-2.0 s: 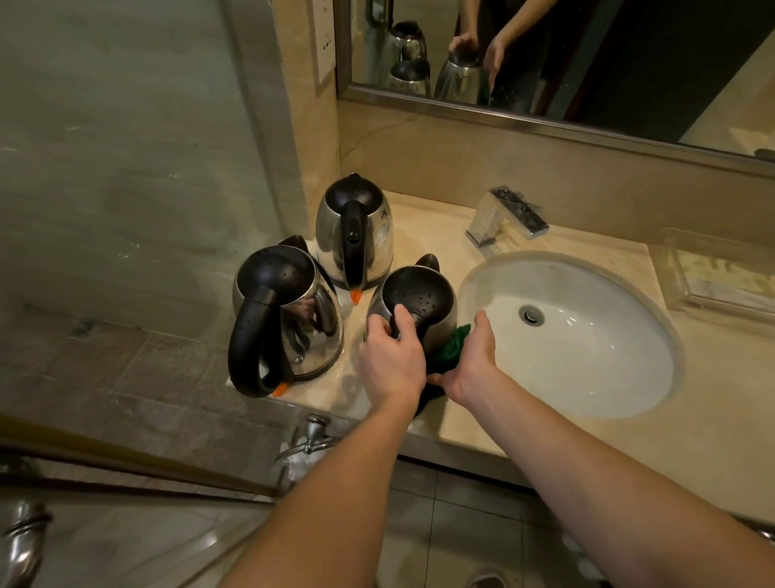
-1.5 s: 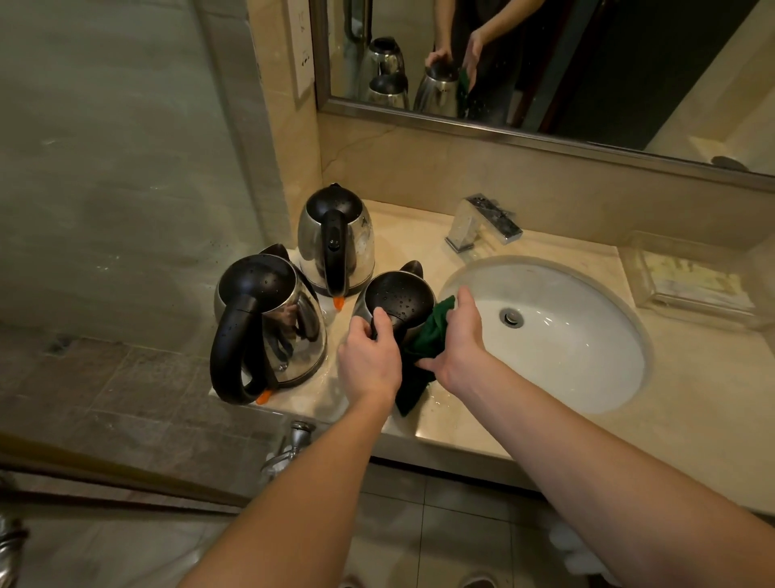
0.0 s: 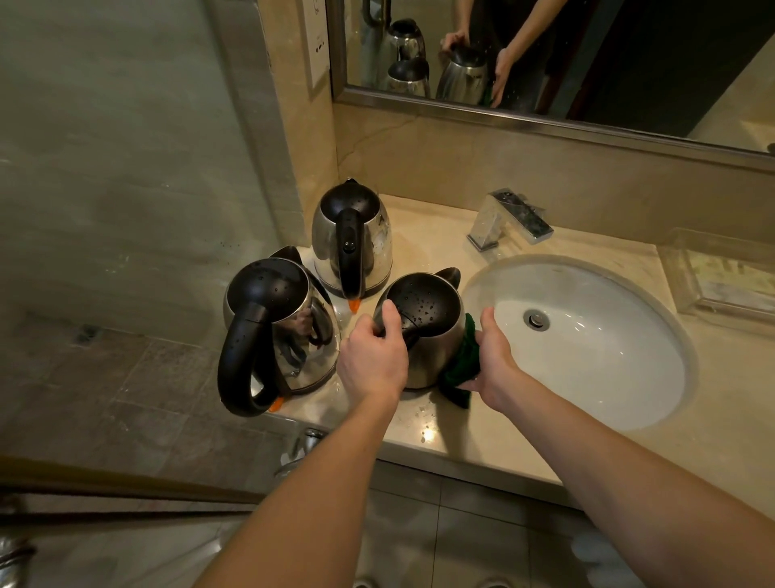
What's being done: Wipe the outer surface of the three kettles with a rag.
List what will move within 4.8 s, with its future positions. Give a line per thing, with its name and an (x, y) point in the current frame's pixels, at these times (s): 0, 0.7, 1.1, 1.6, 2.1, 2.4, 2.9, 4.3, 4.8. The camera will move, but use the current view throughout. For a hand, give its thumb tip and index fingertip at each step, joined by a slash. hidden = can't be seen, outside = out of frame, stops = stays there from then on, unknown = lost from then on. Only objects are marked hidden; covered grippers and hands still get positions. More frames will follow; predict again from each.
brushed steel kettle with black lid: (420, 325) (428, 329) (429, 331) (430, 329) (433, 335) stops
dark green rag: (461, 361) (473, 351) (475, 345) (474, 352) (463, 294) (459, 302) (455, 290) (434, 289) (406, 297)
left hand: (386, 299)/(390, 338) (388, 296)/(386, 338) (373, 295)/(388, 331) (367, 285)/(383, 330) (369, 278)/(382, 322) (367, 280)/(382, 320) (372, 271)/(379, 316) (378, 264)/(386, 307) (377, 266)/(384, 306)
right hand: (488, 305)/(468, 330) (495, 294)/(471, 320) (505, 273)/(464, 306) (487, 281)/(465, 316) (479, 244)/(441, 294) (478, 272)/(449, 310) (476, 249)/(441, 299) (448, 251)/(422, 296) (412, 260)/(401, 305)

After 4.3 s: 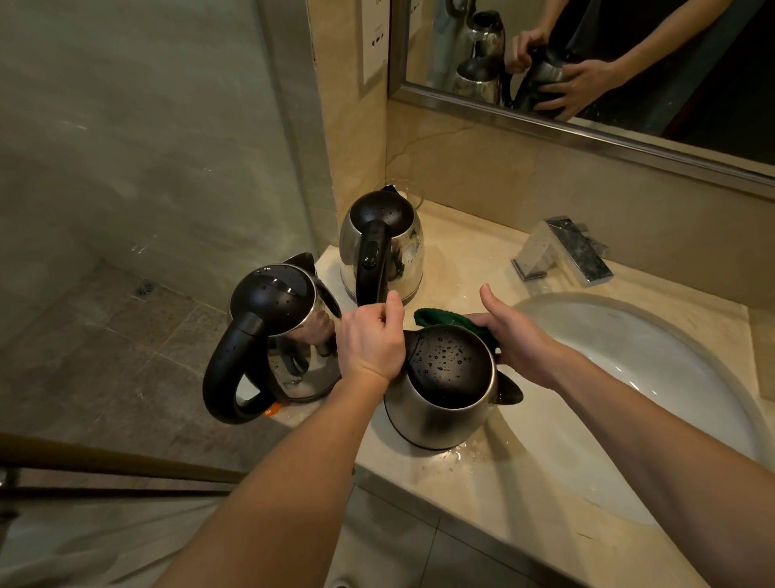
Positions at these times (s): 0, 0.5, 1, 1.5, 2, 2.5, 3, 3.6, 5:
brushed steel kettle with black lid: (443, 384) (443, 383) (441, 385) (440, 387) (434, 396) (444, 385) (445, 381) (438, 350) (469, 276)
dark green rag: (455, 323) (423, 325) (436, 321) (443, 332) (453, 362) (469, 329) (503, 397) (488, 347) (474, 359)
left hand: (394, 289)/(393, 338) (393, 289)/(391, 336) (396, 287)/(391, 336) (403, 282)/(399, 332) (401, 282)/(398, 330) (401, 283)/(396, 332) (392, 288)/(396, 334) (387, 299)/(397, 323) (435, 254)/(447, 280)
right hand: (478, 284)/(441, 327) (436, 287)/(418, 332) (446, 280)/(420, 325) (457, 346)/(429, 328) (453, 430)/(426, 372) (497, 302)/(460, 332) (535, 366)/(491, 361) (461, 344)/(477, 318) (514, 281)/(488, 289)

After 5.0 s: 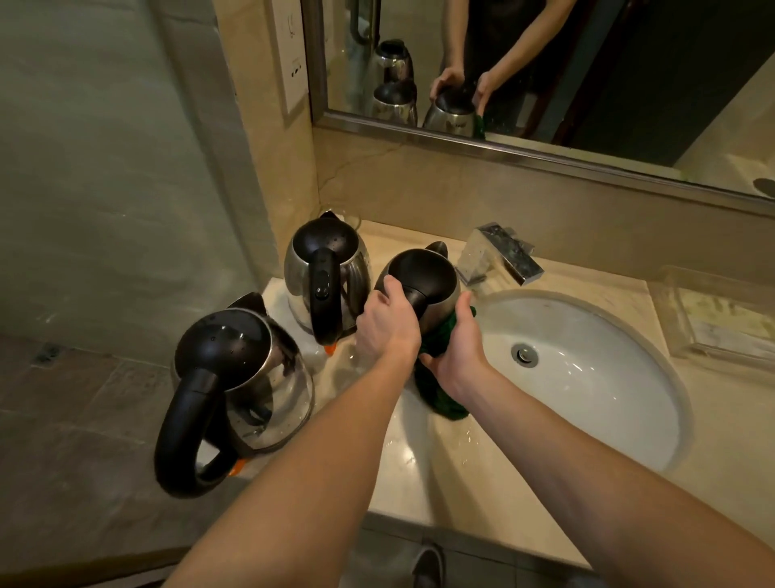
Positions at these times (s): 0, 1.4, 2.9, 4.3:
brushed steel kettle with black lid: (420, 291) (421, 253) stops
shiny steel kettle with black lid: (327, 273) (328, 256) (362, 331) (382, 347)
dark green rag: (438, 370) (424, 341) (416, 378) (394, 406)
left hand: (386, 275)/(401, 297) (358, 251)/(336, 261) (338, 335)/(345, 351) (349, 340)/(360, 372)
right hand: (463, 291)/(440, 301) (425, 278)/(411, 300) (445, 320)/(423, 334) (432, 311)/(393, 337)

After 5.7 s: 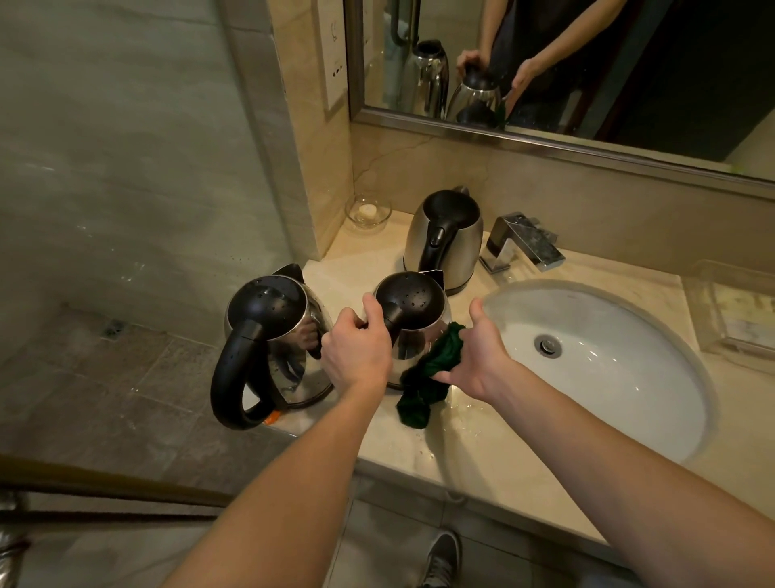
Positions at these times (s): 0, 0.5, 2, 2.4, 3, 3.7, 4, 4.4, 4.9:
shiny steel kettle with black lid: (409, 324) (415, 330) (422, 338) (431, 355) (433, 363) (429, 364) (428, 363) (427, 363) (427, 370)
dark green rag: (429, 375) (449, 360) (470, 341) (474, 333) (464, 316) (442, 313) (417, 309) (405, 317) (422, 308)
left hand: (362, 292)/(371, 332) (369, 293)/(369, 334) (366, 284)/(372, 328) (381, 292)/(380, 334) (386, 293)/(383, 334) (382, 291)/(380, 329) stops
right hand: (470, 295)/(447, 332) (473, 286)/(467, 311) (485, 268)/(447, 306) (470, 280)/(443, 319) (481, 273)/(451, 312) (455, 275)/(428, 315) (419, 266)/(402, 312) (406, 284)/(399, 327) (439, 275)/(414, 309)

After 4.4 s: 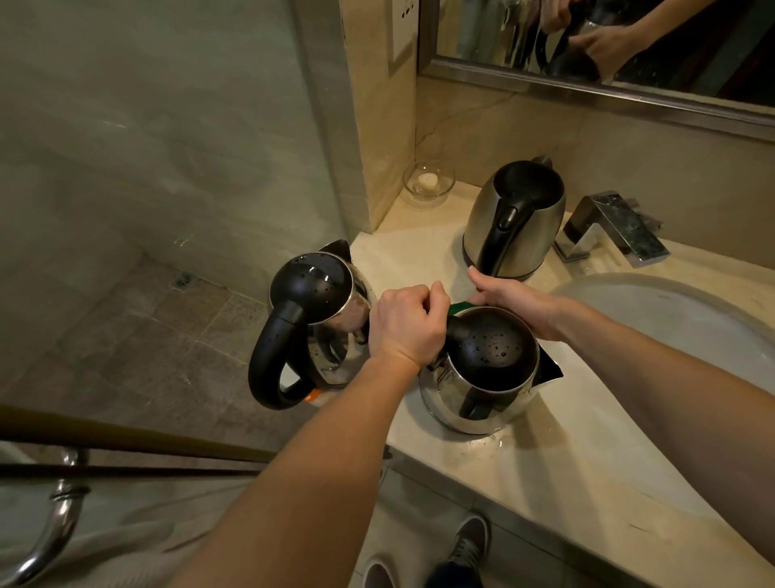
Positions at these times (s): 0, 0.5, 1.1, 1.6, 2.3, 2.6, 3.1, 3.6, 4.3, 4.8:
shiny steel kettle with black lid: (482, 369) (480, 374) (474, 376) (483, 369) (473, 332) (449, 307) (427, 264) (432, 238) (430, 251) (430, 251)
dark green rag: (460, 309) (483, 305) (497, 340) (499, 304) (506, 360) (471, 377) (457, 329) (462, 303) (463, 337) (447, 381)
left hand: (437, 281)/(433, 324) (436, 278)/(430, 321) (431, 278)/(430, 325) (433, 280)/(431, 325) (411, 284)/(414, 310) (404, 289)/(403, 310) (401, 252)/(400, 271) (410, 230)/(405, 250) (444, 246)/(413, 269) (308, 270)/(291, 288)
right hand: (465, 271)/(452, 319) (509, 270)/(472, 303) (506, 416)/(470, 358) (532, 269)/(492, 300) (530, 312)/(508, 319) (492, 288)/(476, 292) (477, 248)/(448, 262) (485, 248)/(463, 260) (465, 284)/(463, 290) (459, 318)/(470, 340)

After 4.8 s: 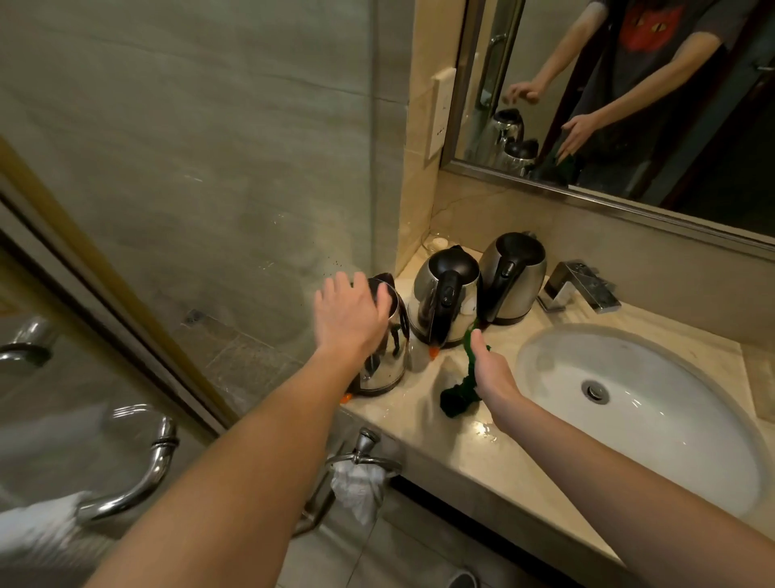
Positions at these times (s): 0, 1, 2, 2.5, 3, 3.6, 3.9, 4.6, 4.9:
shiny steel kettle with large black handle: (377, 339) (367, 320) (369, 322) (368, 321) (370, 318) (367, 322) stops
dark green rag: (464, 379) (372, 356) (375, 385) (387, 361) (393, 374) (401, 345) (406, 345) (410, 333) (413, 338)
left hand: (380, 281)/(362, 296) (326, 306)/(334, 320) (328, 307)/(343, 327) (327, 304)/(335, 327) (322, 299)/(335, 325) (320, 290)/(330, 322) stops
right hand: (477, 328)/(479, 352) (398, 272)/(397, 297) (418, 322)/(392, 343) (411, 284)/(408, 318) (418, 301)/(418, 333) (409, 268)/(410, 297) (411, 271)/(403, 306) (406, 253)/(407, 295) (390, 259)/(403, 299)

